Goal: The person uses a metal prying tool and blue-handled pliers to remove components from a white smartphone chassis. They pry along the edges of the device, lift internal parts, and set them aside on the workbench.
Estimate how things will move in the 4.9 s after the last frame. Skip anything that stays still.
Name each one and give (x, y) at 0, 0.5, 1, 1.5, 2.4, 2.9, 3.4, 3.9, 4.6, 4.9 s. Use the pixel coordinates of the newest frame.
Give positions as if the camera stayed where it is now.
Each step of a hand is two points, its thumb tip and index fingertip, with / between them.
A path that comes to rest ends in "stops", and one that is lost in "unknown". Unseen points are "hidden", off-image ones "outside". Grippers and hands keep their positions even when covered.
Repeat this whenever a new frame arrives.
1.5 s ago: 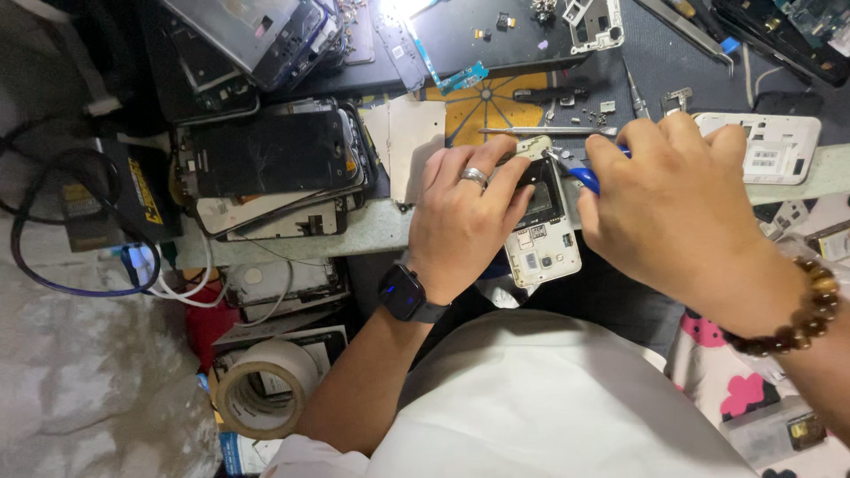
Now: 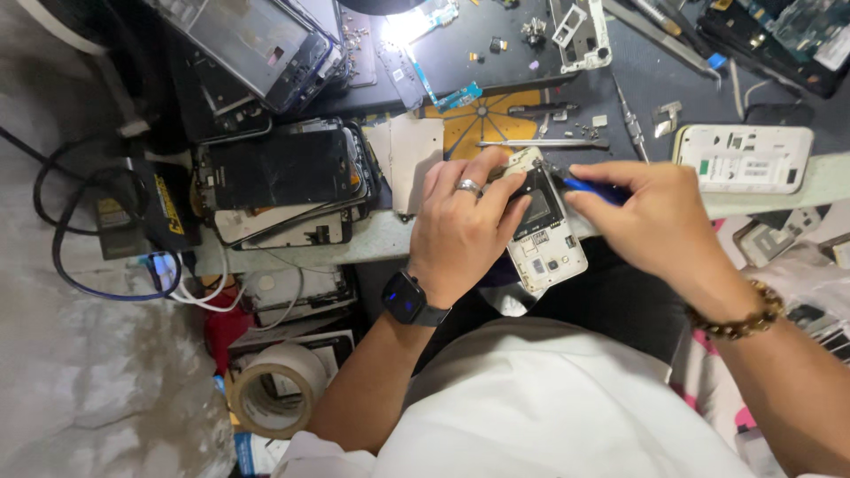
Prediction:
white smartphone chassis: (538, 222) (529, 225) (510, 201) (502, 184) stops
blue-handled pliers: (595, 190) (607, 204) (598, 204) (604, 205) (597, 200) (598, 215) (596, 210) (599, 185) (598, 129) (596, 125)
left hand: (524, 203)/(520, 178) (519, 202)/(520, 178) (539, 234)/(508, 169) (521, 215)/(527, 166) stops
right hand: (575, 200)/(578, 175) (592, 190)/(581, 196) (590, 220)/(584, 195) (591, 228)/(591, 184) (591, 217)/(586, 181) (582, 227)/(581, 198) (583, 218)/(592, 183) (604, 222)/(578, 175) (608, 160)/(561, 145) (608, 168)/(556, 150)

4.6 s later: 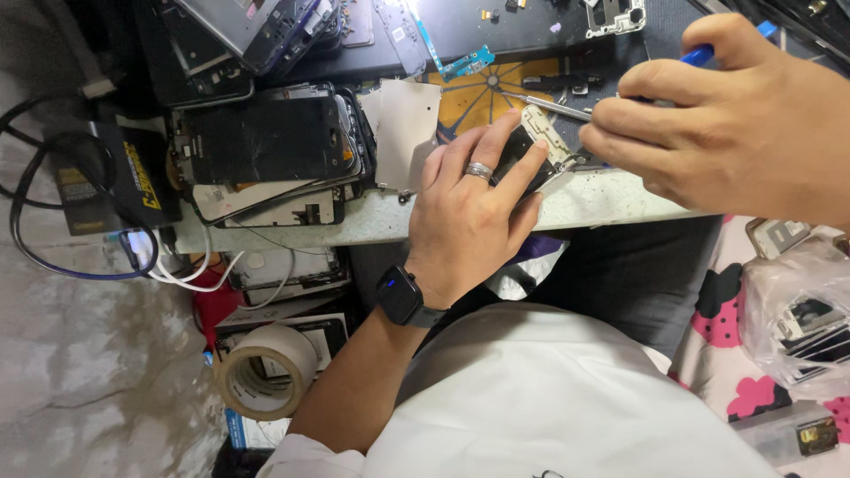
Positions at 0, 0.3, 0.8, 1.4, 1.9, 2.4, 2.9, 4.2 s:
blue-handled pliers: (640, 106) (638, 101) (632, 146) (626, 189) (633, 190) (637, 205) (677, 188) (664, 64)
left hand: (536, 196)/(544, 145) (537, 197)/(545, 146) (536, 199)/(547, 145) (535, 198)/(546, 145) (537, 201)/(549, 146) (541, 199)/(557, 150) (524, 189)/(576, 158) (472, 217)/(464, 187)
right hand: (643, 141)/(591, 121) (642, 151)/(584, 127) (638, 158)/(615, 135) (615, 204)/(616, 171) (616, 208)/(620, 174) (628, 213)/(634, 173) (639, 182)/(673, 142) (576, 175)/(582, 121)

